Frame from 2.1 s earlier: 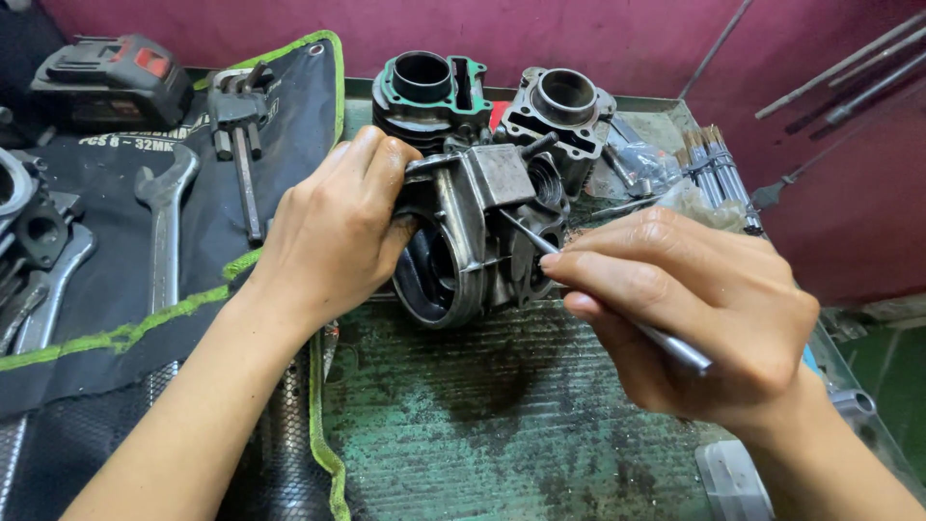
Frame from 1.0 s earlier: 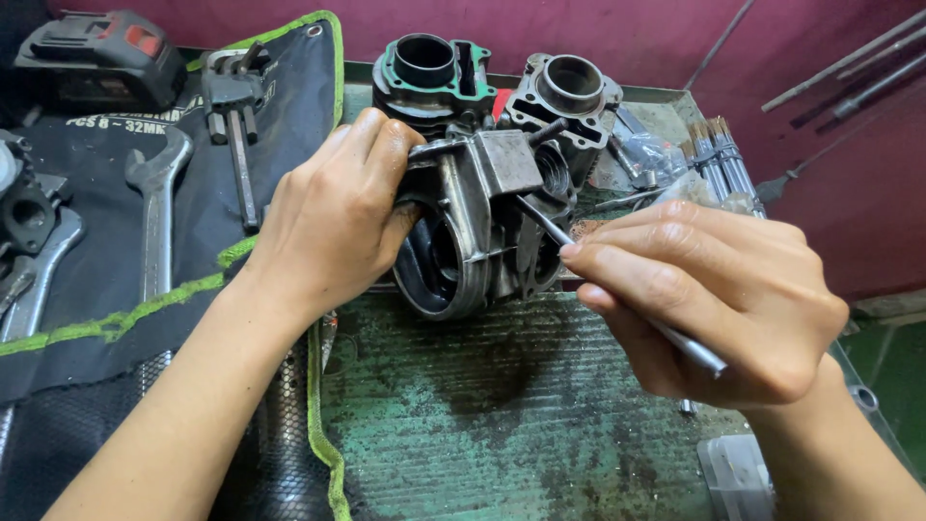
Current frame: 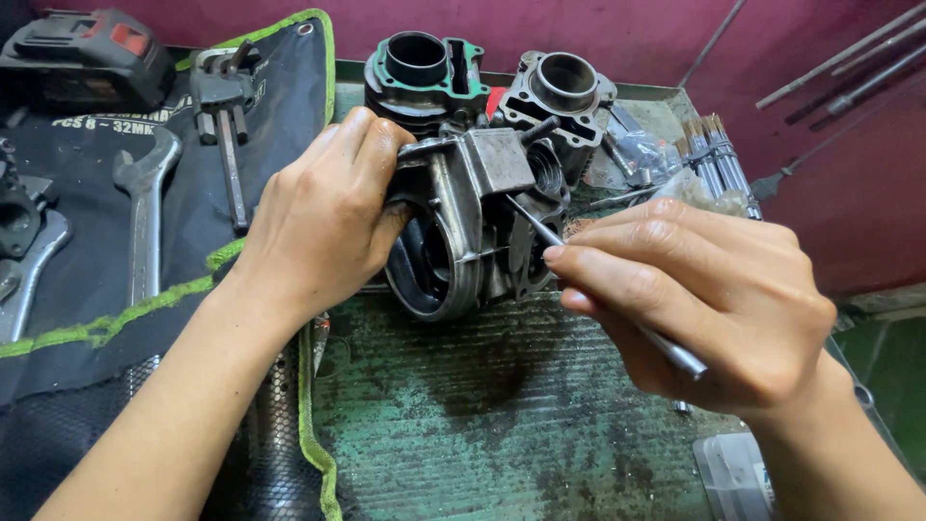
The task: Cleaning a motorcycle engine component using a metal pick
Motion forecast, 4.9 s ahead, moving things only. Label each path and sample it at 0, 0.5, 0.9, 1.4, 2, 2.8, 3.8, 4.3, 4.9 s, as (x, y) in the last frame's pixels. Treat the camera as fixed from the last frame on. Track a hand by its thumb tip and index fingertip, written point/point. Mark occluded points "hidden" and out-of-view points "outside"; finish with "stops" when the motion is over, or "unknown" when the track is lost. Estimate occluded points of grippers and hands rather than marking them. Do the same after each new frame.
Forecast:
thin silver-handled brush: (603, 284) (612, 278) (625, 265) (621, 278) (610, 282) (616, 284) (591, 282) (598, 261) (644, 266)
right hand: (569, 287)/(563, 258) (576, 281)/(563, 254) (586, 267)/(578, 245) (587, 276)/(573, 255) (565, 285)/(561, 254) (587, 271)/(566, 256) (575, 284)/(540, 260) (568, 247)/(552, 231) (621, 265)/(587, 234)

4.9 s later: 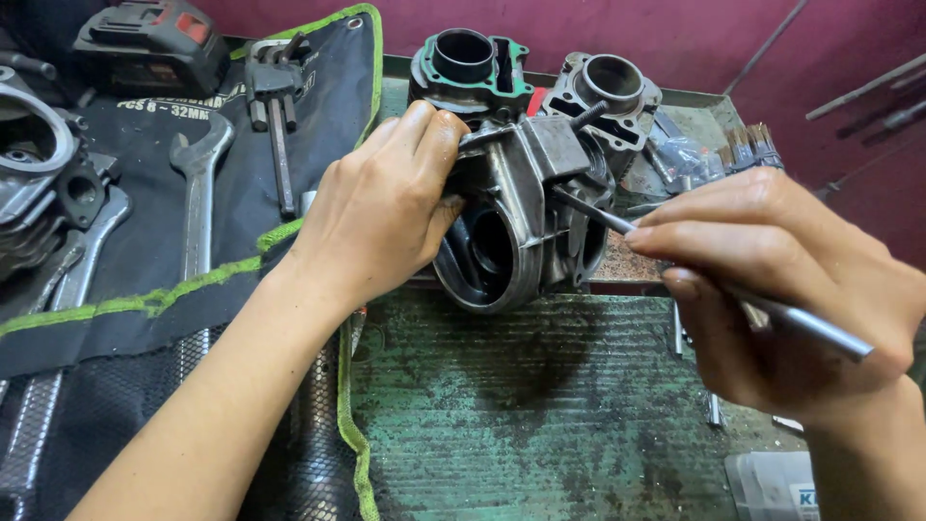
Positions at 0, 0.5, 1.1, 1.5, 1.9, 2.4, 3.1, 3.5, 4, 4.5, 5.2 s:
thin silver-handled brush: (705, 269) (687, 250) (648, 237) (716, 227) (660, 236) (649, 242) (669, 240) (657, 234) (693, 251) (660, 238) (700, 244)
right hand: (681, 267)/(644, 235) (630, 234)/(625, 220) (613, 217)/(613, 201) (690, 195)/(666, 198) (628, 212)/(614, 205) (616, 229)/(604, 215) (630, 222)/(618, 208) (628, 221)/(608, 207) (655, 220)/(642, 212) (622, 219)/(618, 205) (664, 214)/(650, 206)

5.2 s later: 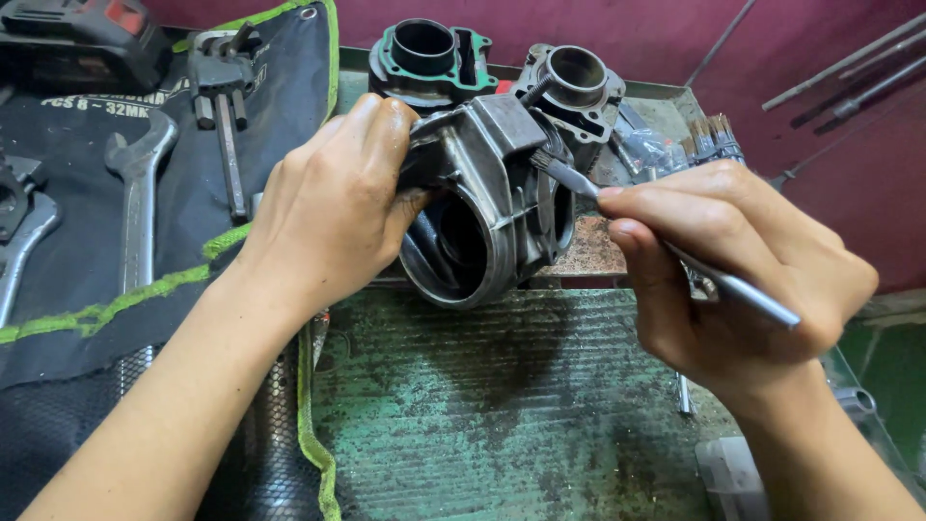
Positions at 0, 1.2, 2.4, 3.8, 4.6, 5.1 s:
thin silver-handled brush: (661, 237) (632, 235) (715, 210) (710, 243) (715, 171) (725, 170)
right hand: (625, 207)/(611, 200) (591, 222)/(575, 206) (700, 194)/(683, 183) (705, 226)/(667, 216) (772, 134)/(727, 158) (720, 150)/(682, 155)

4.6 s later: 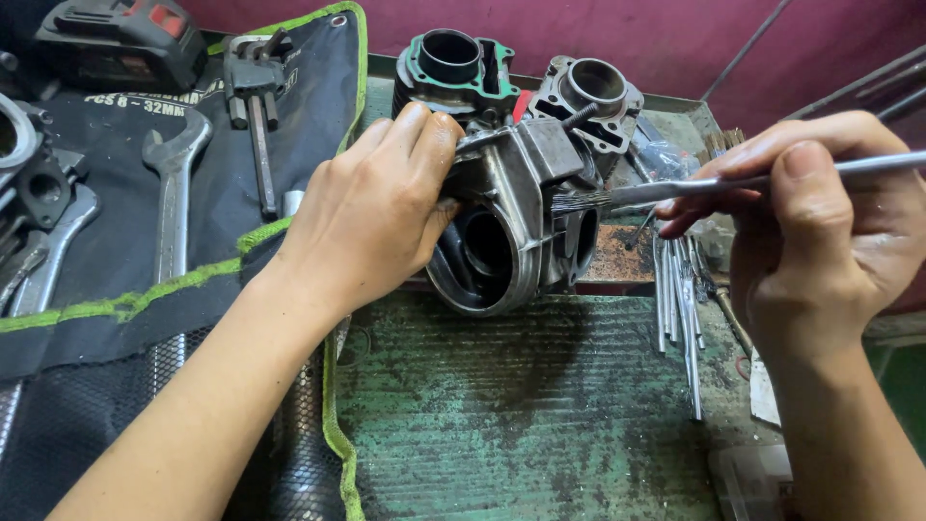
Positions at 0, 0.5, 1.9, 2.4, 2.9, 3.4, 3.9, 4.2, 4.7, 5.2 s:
thin silver-handled brush: (738, 182) (748, 182) (741, 244) (712, 256) (746, 257) (752, 256) (743, 256) (743, 267) stops
right hand: (795, 149)/(750, 171) (744, 162)/(705, 166) (729, 231)/(696, 216) (682, 249)/(653, 228) (722, 249)/(687, 235) (728, 247)/(689, 230) (720, 247)/(682, 229) (714, 256)/(674, 247) stops

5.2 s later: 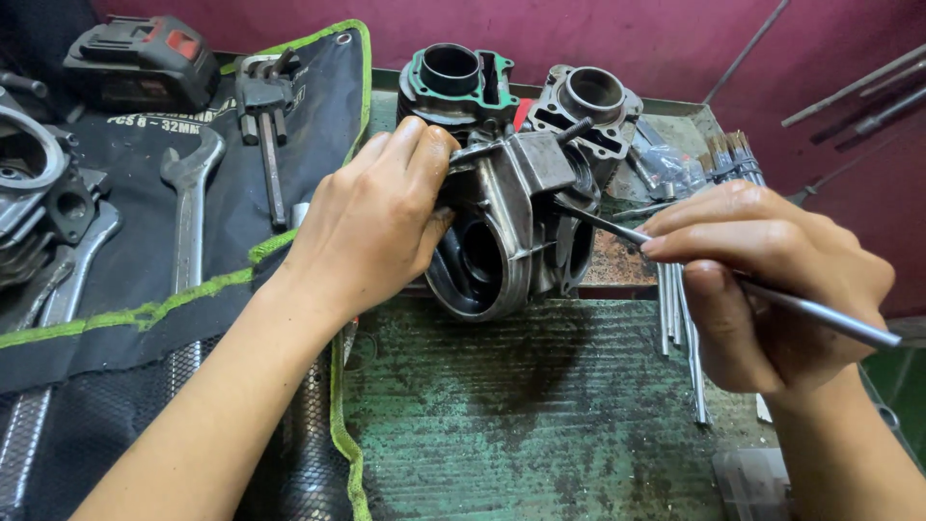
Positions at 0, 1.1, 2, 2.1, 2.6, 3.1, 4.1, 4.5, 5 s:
dark metal cylinder head: (511, 224) (508, 222) (501, 221) (500, 217) stops
thin silver-handled brush: (721, 272) (740, 234) (751, 238) (736, 278) (718, 298) (716, 314) (709, 296) (705, 269) (671, 146)
left hand: (436, 216)/(440, 161) (431, 213)/(440, 158) (419, 210)/(431, 156) (419, 208)/(428, 156) (416, 206)/(425, 152) stops
right hand: (698, 260)/(659, 251) (787, 222)/(722, 219) (750, 220)/(714, 214) (726, 266)/(679, 256) (692, 290)/(653, 278) (700, 303)/(661, 291) (692, 286)/(656, 278) (717, 249)/(676, 257) (625, 145)/(610, 166)

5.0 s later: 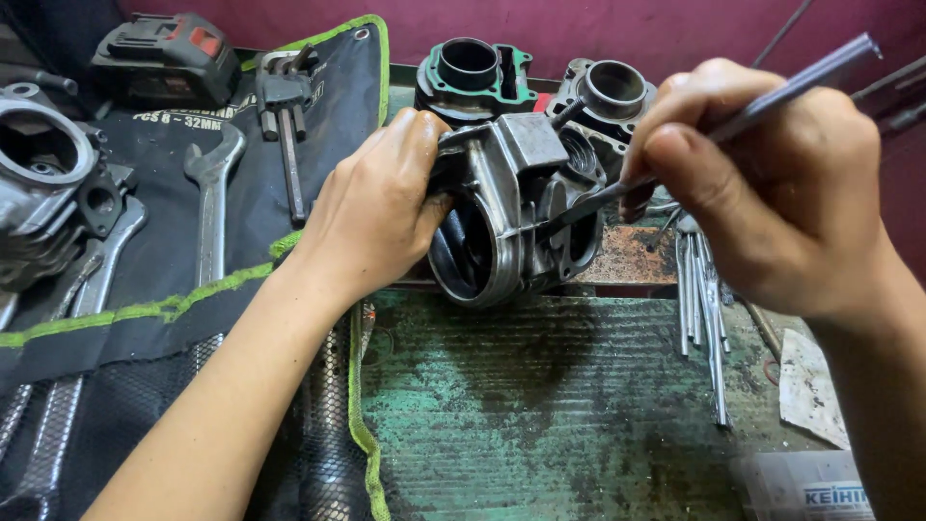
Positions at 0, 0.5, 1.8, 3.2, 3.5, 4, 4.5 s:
thin silver-handled brush: (702, 140) (731, 269) (767, 297) (774, 297) (766, 287) (755, 296) (764, 301)
right hand: (654, 139)/(637, 161) (723, 255)/(677, 258) (757, 294)/(704, 286) (756, 283)/(753, 255) (759, 253)/(761, 236) (731, 266)/(721, 251) (745, 265)/(734, 251)

